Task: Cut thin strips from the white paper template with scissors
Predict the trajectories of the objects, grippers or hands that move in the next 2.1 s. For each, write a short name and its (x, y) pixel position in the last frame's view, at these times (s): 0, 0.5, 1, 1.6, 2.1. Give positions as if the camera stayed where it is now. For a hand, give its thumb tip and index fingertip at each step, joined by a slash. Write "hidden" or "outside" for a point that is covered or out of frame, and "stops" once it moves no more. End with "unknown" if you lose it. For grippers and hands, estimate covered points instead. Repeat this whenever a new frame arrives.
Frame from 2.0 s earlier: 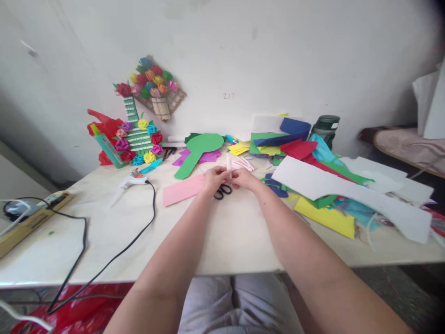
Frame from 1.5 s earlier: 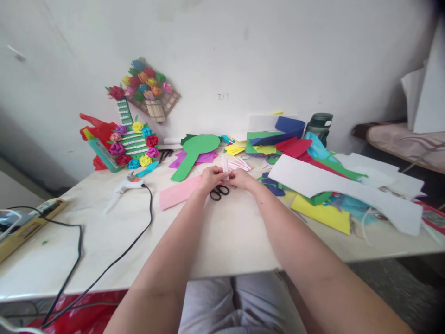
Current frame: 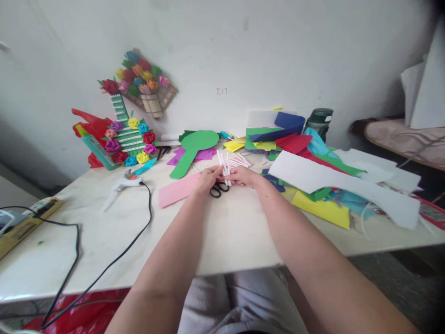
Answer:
bunch of white paper sticks: (225, 168) (224, 164) (214, 163) stops
left hand: (225, 166)/(225, 175) (229, 169)/(227, 173) (222, 164)/(222, 168) stops
right hand: (223, 179)/(232, 180) (221, 179)/(225, 182) (229, 167)/(229, 173) (230, 170)/(243, 156) (240, 161)/(239, 161)

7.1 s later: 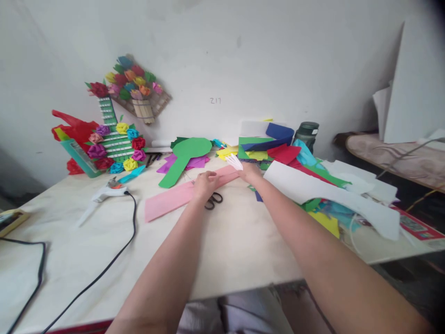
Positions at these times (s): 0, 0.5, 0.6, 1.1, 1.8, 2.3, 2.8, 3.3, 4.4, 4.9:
bunch of white paper sticks: (236, 163) (236, 160) (235, 161) (234, 163) (245, 168) stops
black-handled scissors: (211, 198) (211, 198) (211, 198) (211, 198) (205, 199) (200, 198) (213, 178) (235, 175) (239, 173) (241, 165)
left hand: (218, 176)/(217, 175) (222, 187)/(222, 180) (222, 187)/(222, 180) (222, 187)/(223, 181) (189, 173)/(187, 167) (187, 185)/(187, 180) (192, 183)/(187, 184) (192, 176)/(189, 180) (185, 179)/(183, 180) (209, 172)/(209, 169)
right hand: (239, 172)/(239, 168) (243, 166)/(242, 163) (242, 166)/(241, 162) (237, 167)/(241, 162) (204, 189)/(207, 183) (207, 201)/(201, 190) (215, 180)/(213, 169) (236, 178)/(235, 176) (236, 176)/(238, 173) (236, 171)/(233, 166)

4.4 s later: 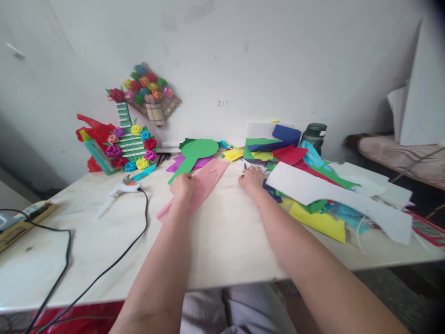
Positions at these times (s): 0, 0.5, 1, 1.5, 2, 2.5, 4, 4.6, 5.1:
long pink paper sheet: (198, 186) (194, 193) (178, 202) stops
white paper template with curved cutout: (337, 193) (337, 193) (337, 193) (338, 188) (265, 152) (230, 151) (192, 159) (192, 159) (225, 176)
left hand: (193, 177)/(191, 179) (215, 172)/(215, 169) unknown
right hand: (242, 176)/(243, 174) (242, 172)/(239, 167) (251, 157)/(251, 145) (244, 156)/(243, 144) (226, 166)/(225, 167) (243, 156)/(238, 165) (225, 167)/(223, 169) (229, 163)/(224, 168) (231, 166)/(237, 173)

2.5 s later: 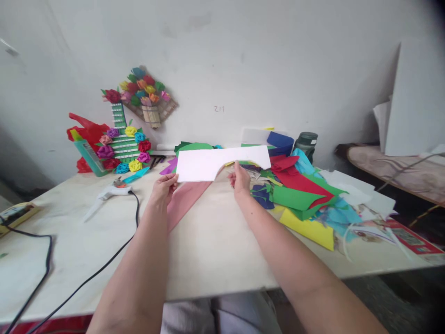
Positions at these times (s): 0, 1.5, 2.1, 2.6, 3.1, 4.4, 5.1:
white paper template with curved cutout: (224, 157) (185, 163) (186, 163) (218, 182) (210, 166) (164, 172) (162, 172)
left hand: (180, 177)/(177, 175) (191, 169)/(195, 172) (208, 178)/(209, 178) (207, 180)/(210, 178) (206, 174)/(209, 177) (197, 175)/(196, 172) (196, 175)/(195, 172)
right hand: (236, 162)/(232, 170) (219, 172)/(217, 174) (223, 169)/(218, 173) (225, 171)/(231, 179) (217, 171)/(216, 176) (237, 186)/(240, 183) (238, 184)/(239, 179)

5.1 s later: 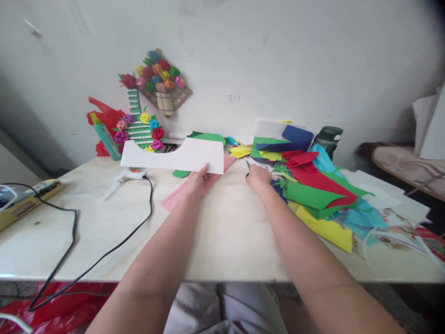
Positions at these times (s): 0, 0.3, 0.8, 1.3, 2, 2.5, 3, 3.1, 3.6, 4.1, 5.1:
black-handled scissors: (249, 170) (242, 165) (237, 170) (234, 175) (233, 177) stops
white paper template with curved cutout: (176, 159) (174, 158) (182, 155) (189, 154) (191, 155) (191, 154) (184, 154) (186, 154) stops
right hand: (250, 177)/(251, 171) (241, 170)/(245, 163) (238, 172)/(237, 176) (234, 179)/(235, 182) stops

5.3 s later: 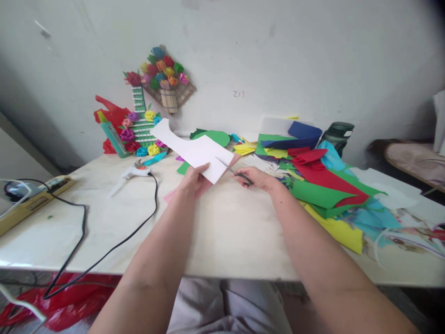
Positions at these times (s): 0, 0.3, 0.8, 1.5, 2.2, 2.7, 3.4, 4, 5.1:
right hand: (235, 178)/(239, 181) (235, 179)/(237, 181) (233, 180)/(236, 181) (231, 180)/(240, 182) (231, 181)/(234, 182) (230, 180)/(233, 180) (230, 180)/(232, 180) (230, 180)/(228, 175) (227, 181)/(227, 167)

